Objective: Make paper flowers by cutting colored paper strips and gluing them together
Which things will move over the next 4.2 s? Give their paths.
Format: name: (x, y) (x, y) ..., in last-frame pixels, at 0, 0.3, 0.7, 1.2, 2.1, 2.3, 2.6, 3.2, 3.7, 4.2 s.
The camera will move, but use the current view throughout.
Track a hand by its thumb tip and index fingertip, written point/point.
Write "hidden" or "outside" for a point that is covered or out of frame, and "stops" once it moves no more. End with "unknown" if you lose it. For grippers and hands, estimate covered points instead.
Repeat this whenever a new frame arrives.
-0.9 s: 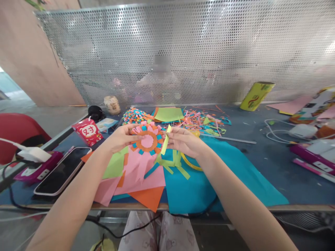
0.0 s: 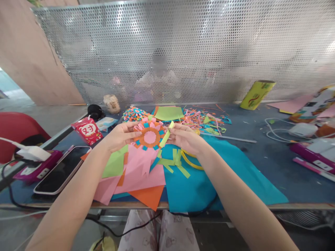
pink, orange and blue paper flower: (150, 137) (149, 135) (145, 126) (148, 127) (148, 128) (150, 129) (150, 130) (156, 137) stops
light green paper strip: (166, 135) (172, 130) (188, 114) (198, 126) (176, 143) (175, 148) (176, 148) (177, 130) (178, 117) (179, 120)
left hand: (143, 133)/(145, 124) (146, 137)/(146, 126) (141, 127)/(136, 116) (142, 144)/(142, 147) (143, 143)/(144, 148) (143, 144)/(144, 149) (143, 144)/(146, 148) (145, 139)/(150, 137) (148, 141)/(149, 130) (149, 141)/(150, 129)
right hand: (169, 130)/(167, 129) (174, 126)/(172, 125) (189, 110)/(193, 117) (195, 126)/(198, 124) (175, 143)/(168, 137) (169, 146)/(164, 135) (167, 147)/(163, 134) (171, 138)/(167, 128) (168, 136)/(170, 126) (169, 133)/(169, 127)

